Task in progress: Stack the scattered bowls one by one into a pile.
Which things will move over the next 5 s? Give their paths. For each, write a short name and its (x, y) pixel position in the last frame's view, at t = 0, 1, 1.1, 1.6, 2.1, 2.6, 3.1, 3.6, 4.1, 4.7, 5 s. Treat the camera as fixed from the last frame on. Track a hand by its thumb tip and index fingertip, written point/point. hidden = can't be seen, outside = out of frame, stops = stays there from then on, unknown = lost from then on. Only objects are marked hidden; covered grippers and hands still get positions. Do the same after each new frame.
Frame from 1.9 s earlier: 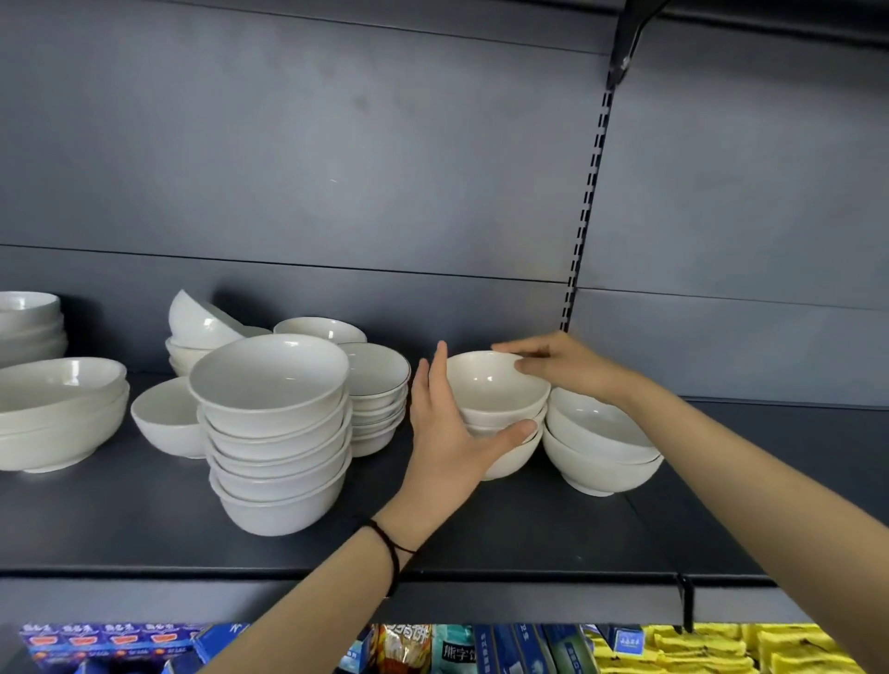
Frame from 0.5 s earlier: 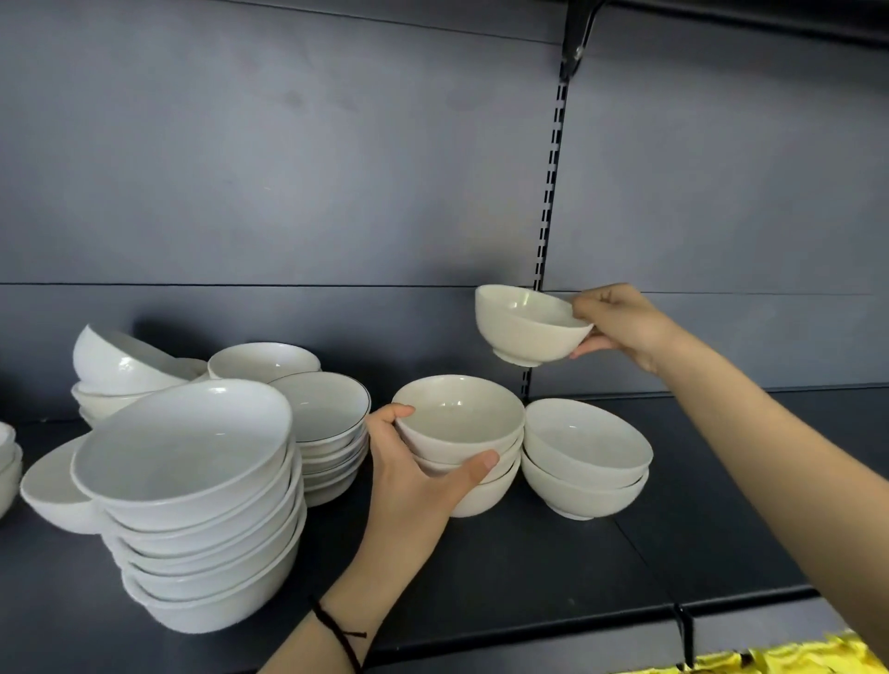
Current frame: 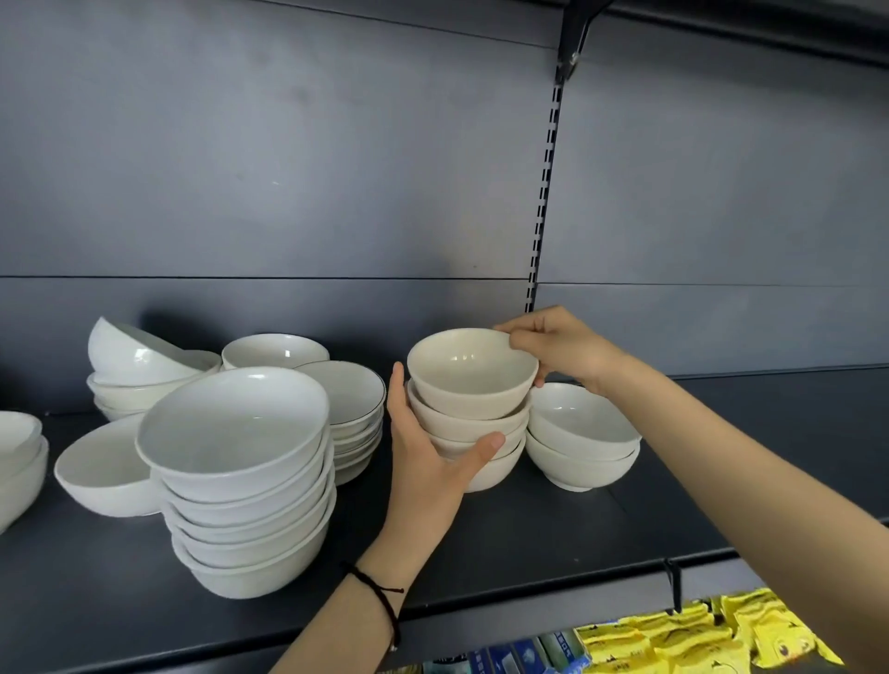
cream ceramic bowl: (472, 372) (472, 378) (474, 377) (472, 357) (463, 345) stops
stack of three cream bowls: (472, 445) (473, 441) (476, 437) (474, 410) (459, 393) (464, 387) stops
white footed bowl: (583, 422) (583, 422) (580, 420) (575, 413) (551, 408) (534, 433) (530, 434) (471, 429) (457, 474) (457, 497) (460, 514)
white footed bowl: (582, 467) (582, 467) (577, 465) (569, 457) (547, 454) (535, 482) (528, 483) (522, 452) (531, 442) (502, 417) (461, 440)
left hand: (510, 443)/(405, 358) (503, 432)/(411, 365) (504, 434)/(414, 363) (510, 400)/(430, 348) (486, 383)/(402, 352) (566, 474)/(514, 407) (544, 471)/(499, 451) (484, 465)/(429, 452) (483, 511)/(415, 501) (484, 520)/(421, 510) (484, 528)/(388, 459)
right hand: (514, 342)/(485, 341) (581, 371)/(575, 370) (578, 415)/(580, 391) (575, 462)/(580, 374) (560, 456)/(557, 360) (541, 490)/(541, 372) (560, 507)/(548, 385) (554, 488)/(568, 439) (553, 464)/(579, 430) (556, 451)/(552, 410) (486, 480)/(517, 427)

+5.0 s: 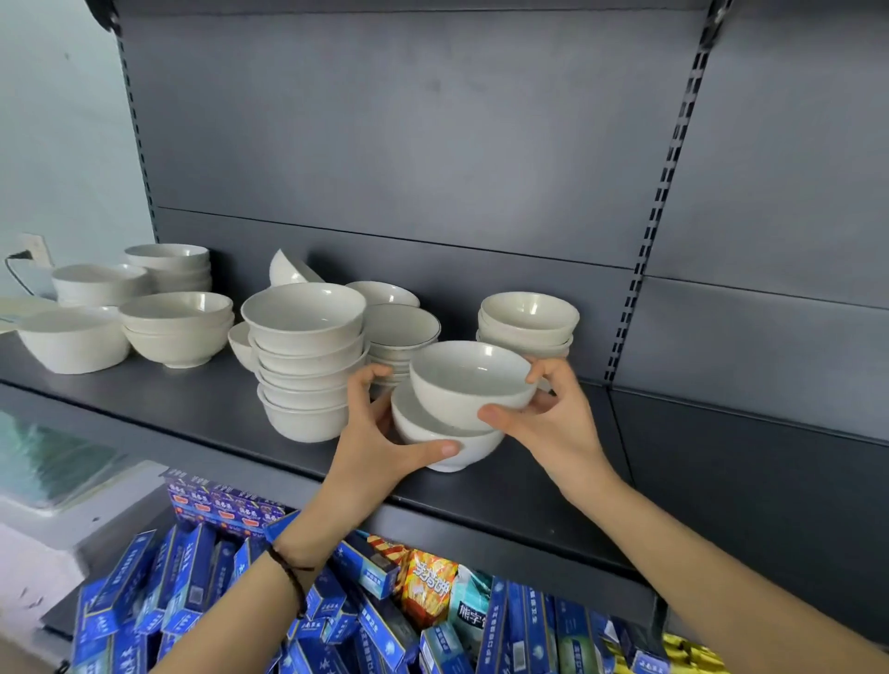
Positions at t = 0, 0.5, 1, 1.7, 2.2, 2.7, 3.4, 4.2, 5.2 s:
white footed bowl: (444, 439) (447, 449) (444, 452) (205, 477) (62, 415) (108, 389) (145, 389) (144, 390) (136, 389)
white footed bowl: (472, 384) (454, 400) (450, 404) (241, 414) (94, 369) (133, 350) (163, 349) (160, 349) (153, 349)
stack of five wide white bowls: (307, 361) (307, 361) (307, 361) (307, 361) (307, 361) (307, 361) (297, 345) (422, 379) (457, 368)
left hand: (456, 454)/(401, 375) (448, 447)/(414, 380) (370, 435)/(337, 404) (183, 473)/(195, 368) (36, 417)/(84, 324) (102, 394)/(114, 321) (143, 383)/(145, 320) (142, 385)/(136, 314) (121, 386)/(145, 322)
right hand: (475, 419)/(523, 384) (454, 432)/(498, 393) (445, 482)/(491, 404) (179, 524)/(272, 411) (24, 436)/(123, 340) (94, 402)/(172, 318) (236, 384)/(292, 317) (360, 402)/(432, 341) (249, 390)/(268, 369)

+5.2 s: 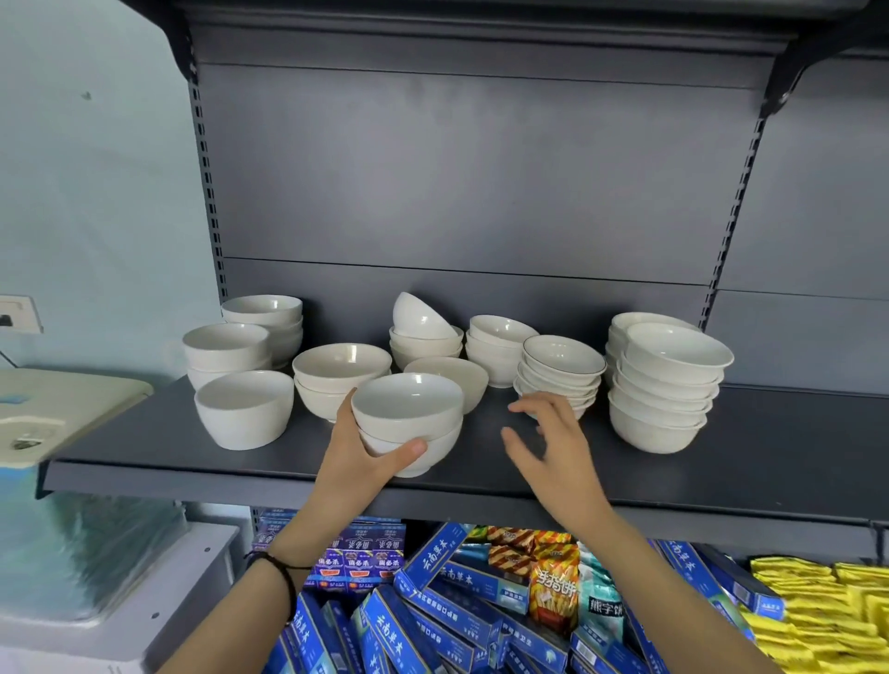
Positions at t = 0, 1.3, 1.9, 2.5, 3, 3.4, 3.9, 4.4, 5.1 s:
white footed bowl: (411, 449) (412, 452) (413, 452) (411, 453) (409, 452) (410, 455) (524, 459) (538, 450) (516, 446)
white footed bowl: (408, 407) (409, 408) (410, 407) (409, 427) (409, 425) (412, 428) (528, 431) (544, 423) (523, 419)
white footed bowl: (421, 318) (418, 321) (424, 302) (405, 381) (408, 387) (414, 391) (529, 393) (542, 387) (520, 385)
small off-white bowl: (454, 378) (454, 378) (454, 378) (454, 378) (454, 378) (454, 378) (454, 378) (450, 384) (485, 326)
left hand: (425, 448)/(378, 383) (420, 453)/(371, 380) (420, 453)/(368, 378) (419, 451)/(366, 380) (422, 451)/(367, 379) (426, 452)/(373, 384) (499, 476)/(499, 386) (458, 400)/(445, 391) (469, 333)/(451, 340)
right hand: (503, 432)/(506, 410) (430, 332)/(429, 326) (449, 322)/(441, 304) (446, 397)/(430, 376) (429, 414)/(430, 359) (395, 434)/(449, 353) (518, 449)/(561, 361) (535, 441)/(589, 353) (511, 446)/(570, 356)

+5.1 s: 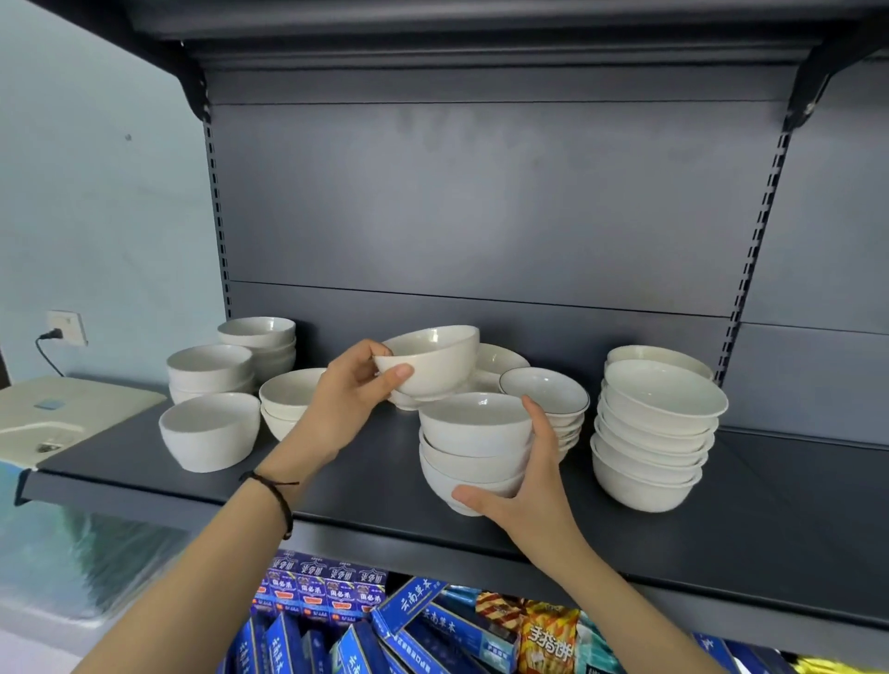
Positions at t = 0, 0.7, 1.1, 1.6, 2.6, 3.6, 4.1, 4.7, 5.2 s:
white footed bowl: (472, 491) (424, 463) stops
white footed bowl: (474, 463) (426, 436) stops
white footed bowl: (475, 424) (425, 409) (426, 402) stops
small off-white bowl: (428, 360) (418, 366) (438, 324) (478, 303) (491, 351) stops
left hand: (411, 367)/(395, 373) (403, 381)/(386, 381) (411, 333)/(405, 330) (464, 321)/(459, 284) (479, 365)/(483, 321) (445, 346)/(446, 337) (358, 381)/(367, 362) (391, 460)/(365, 410) (324, 441)/(283, 397)
right hand: (450, 493)/(521, 397) (414, 457)/(477, 367) (455, 321)/(473, 288) (500, 310)/(496, 297) (513, 365)/(521, 336) (516, 341)/(519, 330) (499, 391)/(482, 362) (428, 471)/(464, 380) (418, 468)/(465, 379)

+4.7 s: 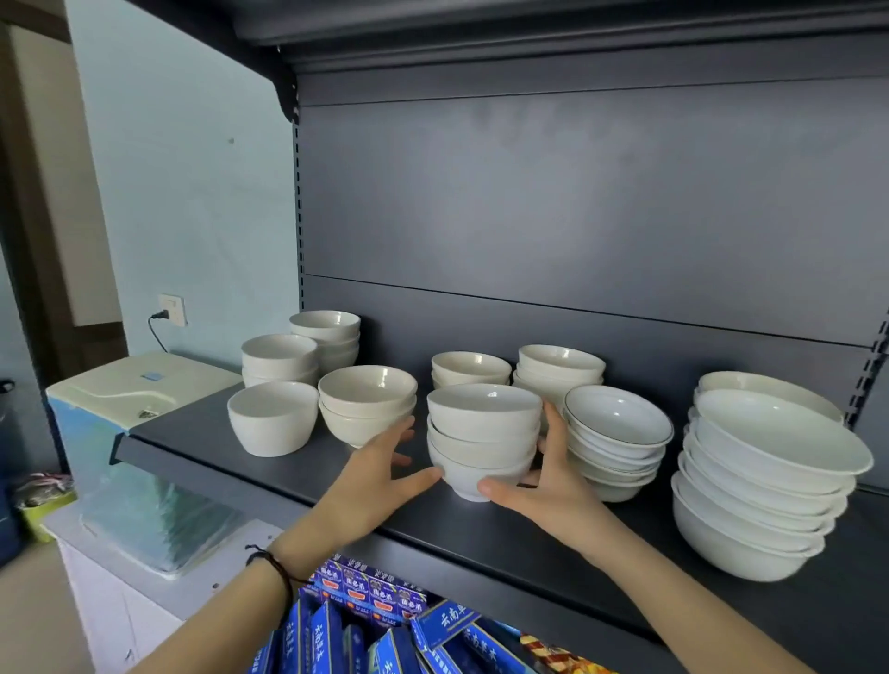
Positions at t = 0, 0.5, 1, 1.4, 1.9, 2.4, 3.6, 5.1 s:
white footed bowl: (479, 478) (476, 475) (475, 474) (474, 474) (447, 465) (392, 434) stops
white footed bowl: (482, 450) (478, 446) (476, 447) (475, 447) (449, 441) (394, 409) stops
white footed bowl: (483, 413) (484, 410) (482, 410) (480, 409) (454, 404) (402, 379) stops
pair of nested cream bowls: (367, 403) (367, 403) (367, 398) (376, 396) (354, 317) (386, 299) (463, 338) (440, 340)
pair of nested cream bowls: (469, 370) (469, 370) (469, 370) (469, 370) (469, 370) (469, 370) (468, 382) (446, 366)
left hand: (440, 471)/(419, 414) (375, 441)/(340, 392) (387, 429)/(347, 389) (399, 421)/(355, 391) (376, 337)/(330, 307) (388, 321)/(359, 292) (438, 355)/(437, 333) (429, 327)/(424, 322)
right hand: (478, 490)/(526, 394) (468, 483)/(527, 393) (470, 483)/(526, 395) (464, 486)/(523, 396) (433, 473)/(498, 383) (395, 389)/(456, 352) (503, 308)/(502, 329) (462, 375)/(467, 354)

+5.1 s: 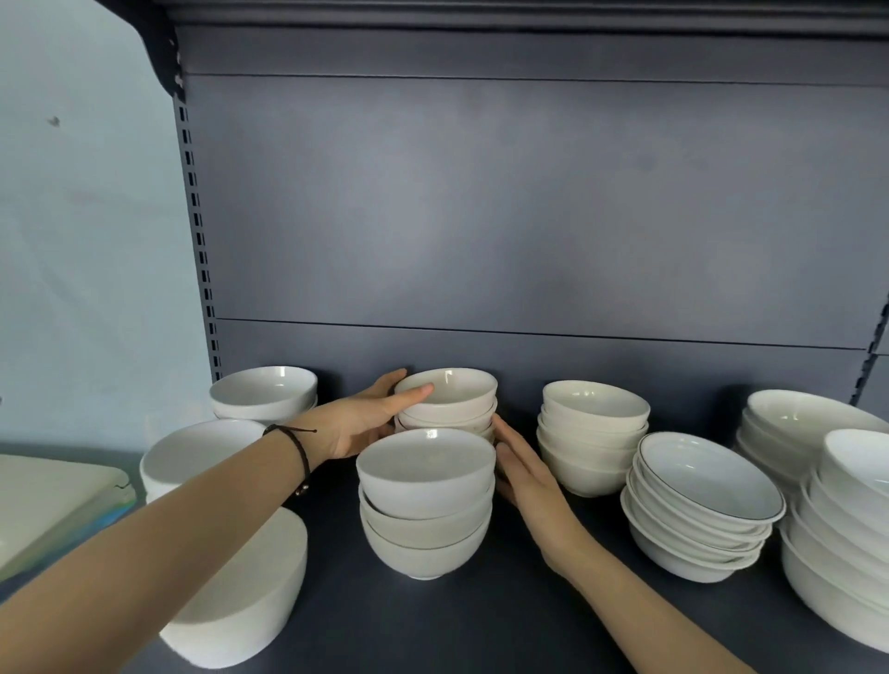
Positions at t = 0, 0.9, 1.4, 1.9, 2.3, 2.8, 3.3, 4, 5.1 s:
white footed bowl: (425, 556) (476, 559) (535, 553) (547, 547) stops
white footed bowl: (426, 525) (477, 529) (537, 524) (546, 520) stops
white footed bowl: (426, 472) (476, 475) (537, 475) stops
pair of nested cream bowls: (458, 429) (431, 452) (431, 452) (431, 452) (431, 452) (431, 452) (431, 452) (431, 452) (421, 455)
deep white bowl: (243, 593) (243, 593) (243, 593) (243, 593) (243, 593) (227, 588) (172, 424) (190, 439) (213, 462)
pair of nested deep white bowls: (195, 456) (195, 456) (195, 456) (195, 456) (195, 456) (195, 456) (195, 456) (195, 456) (209, 548)
left hand: (433, 384)/(409, 370) (434, 435)/(460, 445) (499, 455)/(522, 467) (437, 505)/(436, 483) (294, 569)/(273, 498) (213, 651)/(198, 505) (161, 450)/(138, 358) (183, 461)/(158, 407) (225, 551)/(181, 417)
right hand: (493, 444)/(487, 412) (511, 435)/(485, 438) (565, 425)/(549, 441) (590, 426)/(565, 404) (412, 529)/(383, 483) (241, 635)/(287, 518) (209, 455)/(211, 391) (203, 461)/(233, 406) (351, 466)/(450, 436)

